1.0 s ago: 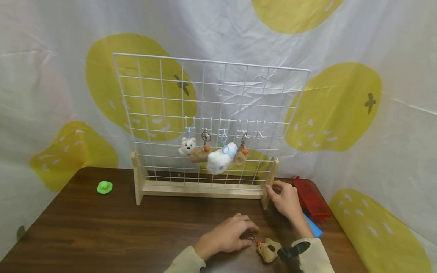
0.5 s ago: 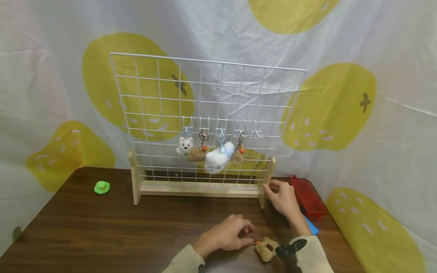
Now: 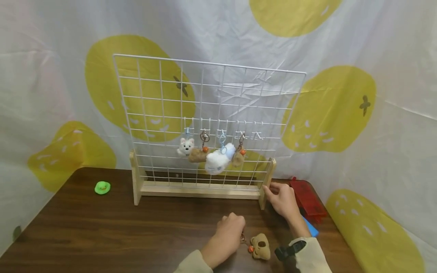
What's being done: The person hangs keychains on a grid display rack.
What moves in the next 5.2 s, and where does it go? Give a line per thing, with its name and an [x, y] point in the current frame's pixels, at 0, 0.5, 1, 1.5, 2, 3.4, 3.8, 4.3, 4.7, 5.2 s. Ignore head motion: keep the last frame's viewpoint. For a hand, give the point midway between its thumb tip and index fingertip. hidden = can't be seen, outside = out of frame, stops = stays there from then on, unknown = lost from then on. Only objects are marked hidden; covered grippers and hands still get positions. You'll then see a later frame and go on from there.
brown plush capybara keychain: [259, 246] [252, 244] [248, 242] [238, 231] [237, 234] [241, 244] [236, 239] [235, 235] [232, 232] [234, 221]
left hand: [241, 229] [236, 229] [236, 220] [239, 209] [236, 222] [232, 239] [236, 227] [235, 219] [232, 218] [235, 210]

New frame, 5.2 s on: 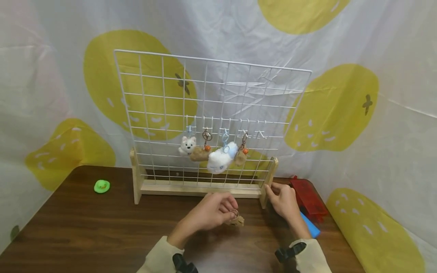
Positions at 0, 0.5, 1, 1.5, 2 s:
brown plush capybara keychain: [236, 221] [248, 211] [256, 171] [259, 156] [260, 158]
left hand: [237, 209] [254, 194] [266, 152] [271, 136] [264, 136]

